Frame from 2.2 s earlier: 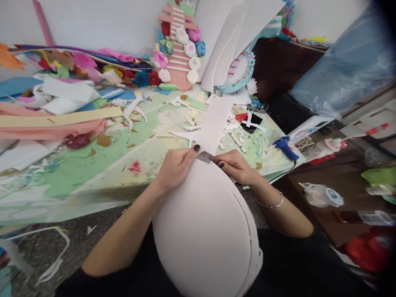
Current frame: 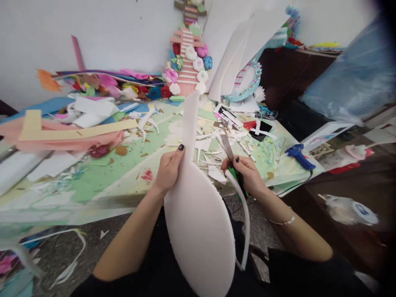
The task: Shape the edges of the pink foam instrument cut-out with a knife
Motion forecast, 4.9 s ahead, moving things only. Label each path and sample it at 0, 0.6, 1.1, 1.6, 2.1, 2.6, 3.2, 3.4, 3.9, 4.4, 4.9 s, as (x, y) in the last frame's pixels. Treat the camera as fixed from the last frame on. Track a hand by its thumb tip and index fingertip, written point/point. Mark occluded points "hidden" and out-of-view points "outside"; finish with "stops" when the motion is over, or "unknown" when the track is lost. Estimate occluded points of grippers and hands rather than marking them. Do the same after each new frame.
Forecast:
pale pink foam instrument cut-out: (198, 214) (142, 173) (174, 110) (181, 113) (183, 113) (178, 112) (173, 138) (179, 174) (190, 211) (190, 218) (191, 233)
green utility knife: (234, 167) (209, 174) (223, 131) (223, 127) (218, 133) (218, 134) (233, 149) (241, 180) (227, 191) (218, 205) (217, 225)
long trimmed foam strip: (246, 214) (214, 210) (214, 210) hidden hidden hidden hidden hidden hidden hidden hidden
right hand: (232, 157)/(225, 169) (190, 162)/(193, 161) (212, 115)/(216, 116) (217, 114)/(218, 114) (212, 119)/(218, 118) (209, 119)/(213, 122) (214, 137)/(220, 141) (224, 182)/(217, 179) (235, 192)/(225, 200) (227, 203)/(218, 209) (225, 228)/(220, 226)

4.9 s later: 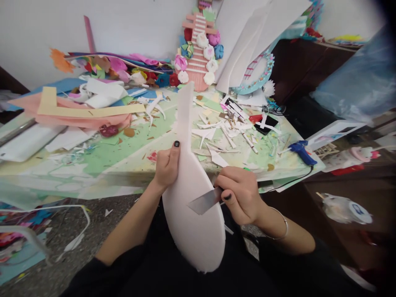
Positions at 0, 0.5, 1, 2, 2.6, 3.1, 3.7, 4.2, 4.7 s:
green utility knife: (217, 195) (217, 191) (214, 188) (214, 182) (211, 180) (209, 182) (210, 176) (208, 172) (207, 170)
left hand: (181, 144)/(170, 164) (181, 146)/(169, 165) (181, 145)/(170, 166) (183, 146)/(170, 166) (184, 146)/(173, 166) (185, 147)/(175, 167) (184, 147)/(176, 168) stops
right hand: (225, 193)/(219, 199) (225, 187)/(221, 196) (220, 184)/(218, 194) (218, 179)/(219, 191) (216, 176)/(216, 187) (214, 177)/(214, 187) (213, 171)/(217, 183) (210, 169)/(218, 180) (209, 167)/(218, 179)

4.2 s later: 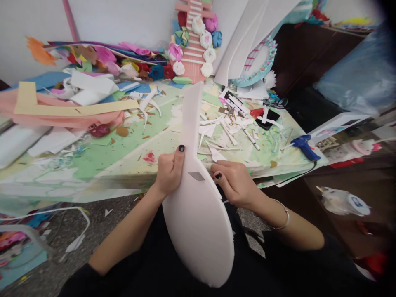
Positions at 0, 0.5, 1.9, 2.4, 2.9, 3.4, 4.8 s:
pale pink foam instrument cut-out: (197, 214) (198, 215) (201, 214) (201, 214) (197, 207) (205, 211) (203, 216)
green utility knife: (210, 176) (208, 173) (212, 175) (214, 175) (216, 165) (220, 153) (213, 162)
left hand: (182, 148)/(175, 170) (185, 148)/(176, 170) (189, 146)/(183, 163) (188, 148)/(182, 164) (176, 142)/(170, 163) (196, 143)/(187, 161) (194, 146)/(189, 167)
right hand: (213, 172)/(221, 183) (211, 170)/(221, 182) (217, 171)/(223, 182) (221, 170)/(225, 183) (228, 165)/(229, 181) (218, 145)/(224, 164) (212, 164)/(222, 174)

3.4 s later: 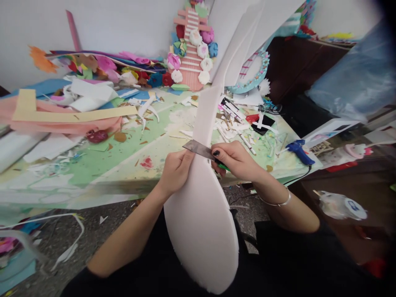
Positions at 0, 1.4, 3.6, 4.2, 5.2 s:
pale pink foam instrument cut-out: (200, 216) (199, 222) (151, 152) (182, 123) (184, 97)
green utility knife: (215, 158) (209, 167) (220, 152) (231, 134) (218, 121)
right hand: (212, 151)/(220, 169) (208, 170)/(218, 179) (201, 144)/(204, 144) (218, 119)/(223, 120) (215, 103)/(218, 103)

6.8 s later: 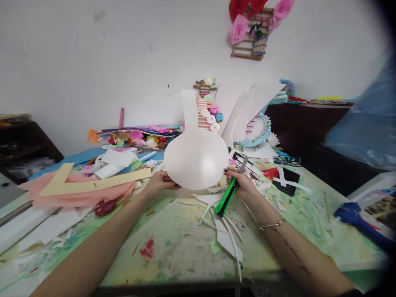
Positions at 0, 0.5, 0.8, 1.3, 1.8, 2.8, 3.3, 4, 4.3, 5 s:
pale pink foam instrument cut-out: (196, 155) (193, 157) (193, 156) (193, 154) (191, 164) (188, 165) (186, 167) (188, 168) (192, 160) (199, 153)
left hand: (178, 187)/(180, 179) (174, 189)/(177, 183) (173, 189)/(176, 182) (171, 186)/(172, 183) (169, 182)/(170, 179) (156, 158)/(157, 156) (153, 163)/(155, 164) (153, 160)/(150, 165) (159, 159)/(161, 164) (179, 175)/(179, 178)

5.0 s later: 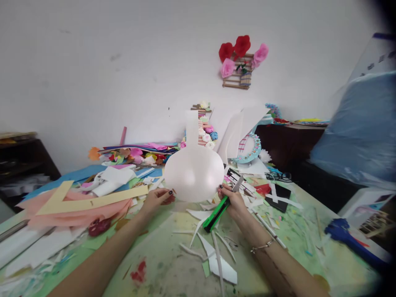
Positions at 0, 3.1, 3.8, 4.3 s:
pale pink foam instrument cut-out: (194, 170) (190, 181) (170, 198) (180, 195)
green utility knife: (222, 205) (218, 209) (207, 226) (209, 226)
left hand: (174, 191)/(174, 195) (169, 201)/(174, 201) unknown
right hand: (218, 185)/(223, 184) (215, 188)/(219, 187) (199, 203)/(203, 201) (202, 198)/(206, 199)

